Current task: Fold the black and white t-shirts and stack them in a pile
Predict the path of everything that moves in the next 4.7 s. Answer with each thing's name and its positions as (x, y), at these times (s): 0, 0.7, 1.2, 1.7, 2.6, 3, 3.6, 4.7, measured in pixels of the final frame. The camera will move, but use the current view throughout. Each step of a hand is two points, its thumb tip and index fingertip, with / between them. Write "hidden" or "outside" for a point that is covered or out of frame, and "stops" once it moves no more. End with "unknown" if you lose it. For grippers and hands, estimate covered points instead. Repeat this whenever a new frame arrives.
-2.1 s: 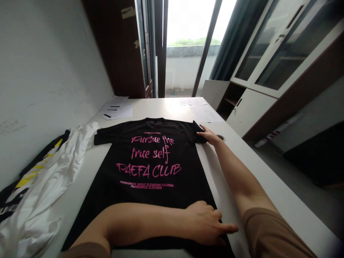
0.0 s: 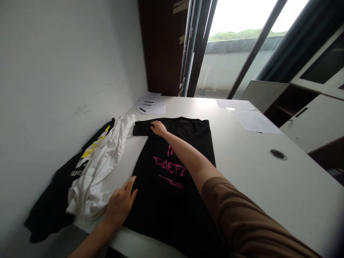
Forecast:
black t-shirt with pink lettering: (167, 176) (161, 173) (179, 179) (194, 178) (197, 186) (197, 186) (201, 186) (203, 189)
left hand: (134, 188)/(135, 177) (138, 202)/(144, 191) (170, 220)/(183, 202) (193, 221)/(197, 204) (163, 226)/(177, 221) (168, 227)/(188, 220) (171, 226)/(171, 237) (181, 150)/(181, 162)
right hand: (151, 127)/(151, 124) (140, 121)/(140, 120) unknown

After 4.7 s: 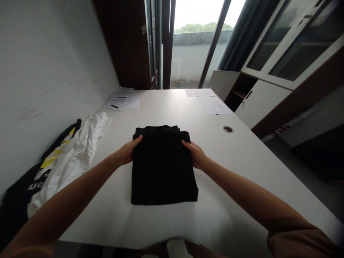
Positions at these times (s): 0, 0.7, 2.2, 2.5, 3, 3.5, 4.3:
black t-shirt with pink lettering: (163, 166) (161, 155) (160, 146) (172, 144) (225, 132) (227, 134) (229, 132)
white t-shirt: (73, 163) (73, 163) (73, 163) (73, 163) (73, 163) (81, 159) (144, 170)
left hand: (144, 138)/(146, 148) (157, 135)/(157, 129) (168, 181)/(178, 168) (200, 184)/(209, 172) (157, 152)/(161, 146) (94, 147)/(88, 141) (162, 148)/(161, 148)
right hand: (181, 141)/(176, 143) (164, 129)/(161, 125) (172, 137)/(168, 130) (185, 134)/(180, 127) (236, 121)/(230, 116) (216, 122)/(219, 118) (167, 130)/(166, 129)

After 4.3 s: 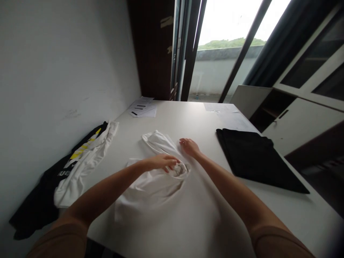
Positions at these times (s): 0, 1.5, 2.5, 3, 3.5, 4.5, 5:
white t-shirt: (153, 179) (158, 167) (155, 180) (146, 181) (115, 179) (144, 150) (161, 134)
left hand: (173, 160)/(173, 159) (146, 131)/(149, 133) (156, 127)/(158, 135) (126, 174)/(131, 172) unknown
right hand: (181, 142)/(180, 141) (203, 142)/(204, 141) unknown

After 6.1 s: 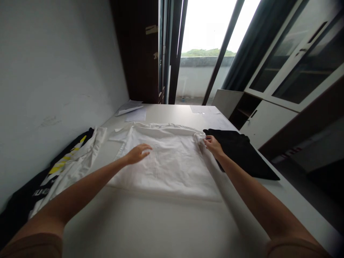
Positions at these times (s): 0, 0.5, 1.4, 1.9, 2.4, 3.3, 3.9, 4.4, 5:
white t-shirt: (164, 161) (160, 161) (160, 155) (160, 178) (163, 195) (161, 183) (159, 186) (151, 191) (143, 188)
left hand: (149, 153)/(151, 150) (121, 191)/(119, 193) (91, 177)/(94, 175) unknown
right hand: (202, 140)/(205, 139) (207, 195)/(205, 186) (211, 173)/(214, 175) (220, 185)/(222, 183) (247, 228)/(228, 207) (199, 134)/(202, 132) (203, 124)/(205, 121) (170, 118)/(171, 116) (167, 127)/(165, 127)

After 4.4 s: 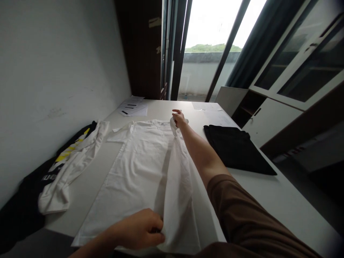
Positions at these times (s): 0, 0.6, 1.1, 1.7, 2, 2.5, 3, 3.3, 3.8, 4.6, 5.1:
white t-shirt: (150, 179) (144, 176) (145, 169) (145, 170) (146, 169) (147, 168) (152, 162) (152, 160) (152, 161) (149, 168) (138, 164)
left hand: (159, 240)/(151, 239) (159, 209)/(155, 215) (178, 217)/(185, 195) (179, 220)/(188, 200) (179, 222)/(189, 204) (186, 207)/(191, 188) (184, 201)/(189, 181) (182, 200)/(187, 179) (182, 198)/(185, 182) (132, 171)/(135, 160) (124, 165)/(126, 160)
right hand: (171, 113)/(172, 111) (168, 122)/(166, 122) (163, 128)/(167, 125) (149, 125)/(149, 125) (151, 131)/(150, 133) (170, 128)/(172, 122) (181, 121)/(181, 118) (182, 119)/(183, 116) (158, 136)/(157, 131) (118, 133)/(125, 127) (122, 128)/(121, 125)

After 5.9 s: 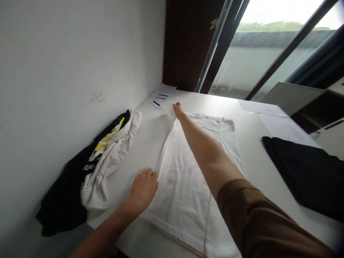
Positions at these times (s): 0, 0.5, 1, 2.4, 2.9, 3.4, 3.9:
white t-shirt: (188, 179) (224, 192) (228, 188) (226, 190) (228, 192) outside (225, 196)
left hand: (155, 182)/(154, 180) (216, 245)/(221, 222) outside (179, 216)/(202, 212) (195, 228)/(211, 233) outside (207, 149)/(210, 155)
right hand: (173, 104)/(173, 106) (233, 112)/(229, 112) unknown

